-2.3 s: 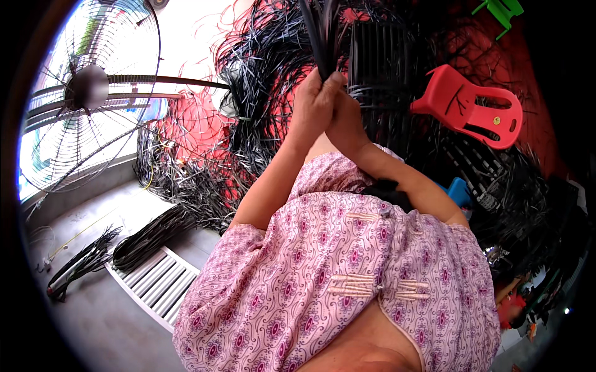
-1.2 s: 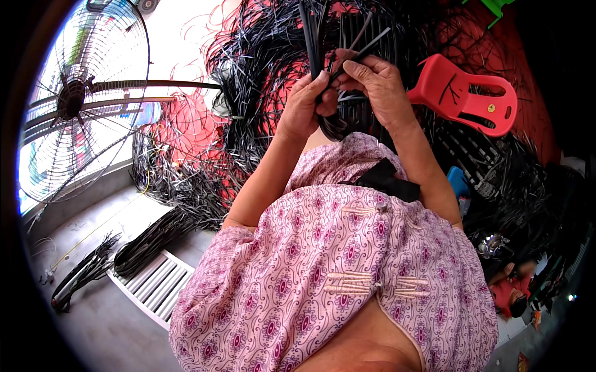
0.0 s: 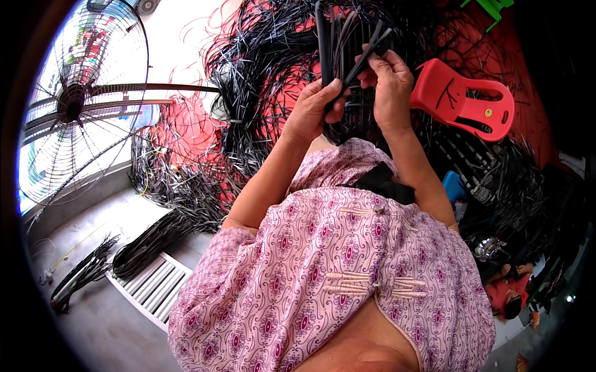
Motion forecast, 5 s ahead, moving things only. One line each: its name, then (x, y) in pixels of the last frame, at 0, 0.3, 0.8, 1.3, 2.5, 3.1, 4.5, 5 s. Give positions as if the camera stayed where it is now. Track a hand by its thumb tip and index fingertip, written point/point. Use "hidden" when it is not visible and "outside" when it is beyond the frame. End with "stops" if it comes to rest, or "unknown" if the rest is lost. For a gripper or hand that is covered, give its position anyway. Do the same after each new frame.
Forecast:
bundle of black plastic strips: (339, 63) (347, 65) (361, 69) (358, 74) (366, 77) (367, 86) (351, 85) (357, 84)
left hand: (336, 80)/(345, 91) (346, 82)/(355, 94) (356, 89)/(367, 104) (345, 78)/(354, 88) (352, 84)/(361, 95) (362, 92)/(367, 106) (350, 88)/(354, 88) (363, 90)/(361, 83)
right hand: (372, 53)/(364, 49) (394, 46)/(384, 41) (359, 61)/(361, 66) (376, 59)/(374, 53) (378, 59)/(381, 43) (404, 61)/(408, 55) (387, 77)/(392, 58) (417, 64)/(429, 53)

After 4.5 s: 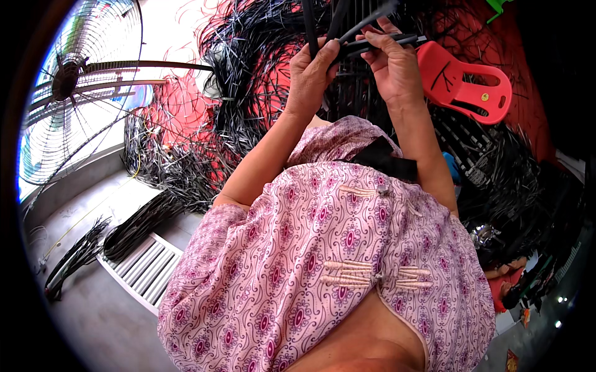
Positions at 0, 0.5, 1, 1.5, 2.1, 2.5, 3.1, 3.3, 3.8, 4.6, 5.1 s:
bundle of black plastic strips: (335, 42) (340, 37) (341, 38) (354, 43) (347, 35) (366, 38) (388, 54) (359, 46) (330, 75) (406, 60) (422, 103)
left hand: (334, 44)/(338, 45) (347, 47)/(346, 41) (355, 52)/(355, 46) (356, 49)/(359, 57) (338, 37)/(349, 49) (358, 47)/(357, 65) (351, 36)/(378, 42) (351, 21)/outside (395, 78)/(392, 58) (394, 63)/(394, 61) (411, 106)/(407, 113)
right hand: (372, 34)/(378, 19) (399, 12)/(410, 1) (364, 36)/(369, 33) (411, 19)/(414, 23) (430, 15)/(419, 17) (372, 37)/(373, 18) (375, 33)/(356, 34) (324, 75)/(315, 77) (304, 91)/(297, 89) (410, 33)/(401, 37) (431, 95)/(421, 95)

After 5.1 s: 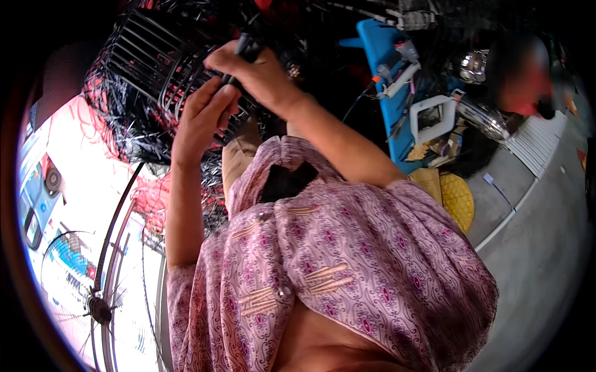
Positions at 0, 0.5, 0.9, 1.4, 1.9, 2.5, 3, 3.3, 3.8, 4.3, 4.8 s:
bundle of black plastic strips: (233, 67) (215, 88) (219, 93) (214, 88) (212, 87) (212, 79) (210, 77) (209, 77) (208, 77) (213, 76) (217, 75)
gray and red pneumatic staple gun: (400, 65) (400, 65) (401, 60) (393, 58) (280, 33) (236, 53) (215, 63) (212, 65) (202, 71) (241, 53) (230, 59)
left hand: (227, 88)/(236, 92) (211, 94)/(219, 101) (212, 93)/(215, 99) (206, 89)/(208, 92) (206, 87)/(205, 87) (204, 80)/(203, 85) (205, 79)/(203, 86) (205, 79)/(202, 86) (204, 79)/(202, 87) (209, 80)/(205, 84) (210, 77)/(206, 82)
right hand: (224, 55)/(222, 62) (390, 67)/(397, 76) (388, 62)/(398, 70) (399, 73)/(407, 69) (321, 72)/(325, 62) (296, 75)/(290, 58) (276, 68)/(267, 51) (272, 65)/(264, 51) (268, 63)/(245, 45) (297, 74)/(291, 59) (287, 73)/(282, 62)

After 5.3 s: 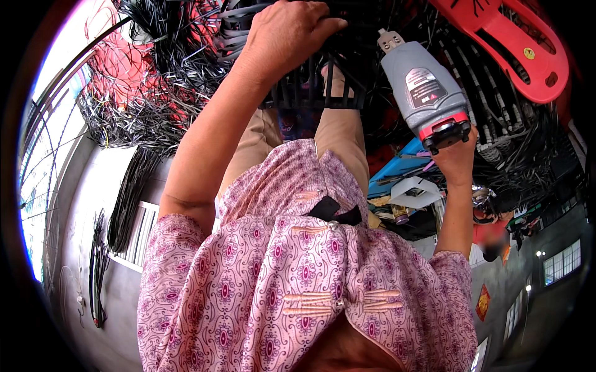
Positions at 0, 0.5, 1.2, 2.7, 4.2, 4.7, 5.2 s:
bundle of black plastic strips: (346, 30) (348, 29) (349, 35) (349, 35) (354, 56) (248, 58) (326, 28)
gray and red pneumatic staple gun: (424, 93) (414, 90) (411, 86) (413, 91) (440, 101) (445, 104) (444, 104)
left hand: (343, 27)/(322, 20) (346, 25)/(323, 20) (345, 28)/(323, 21) (346, 30)/(327, 21) (329, 64)/(347, 40) (284, 66)/(290, 75) (334, 48)/(331, 40)
right hand: (421, 129)/(434, 99) (429, 119)/(436, 88) (443, 111)/(444, 74) (424, 121)/(434, 82) (414, 132)/(426, 119) (416, 131)/(425, 130) (416, 131)/(425, 130)

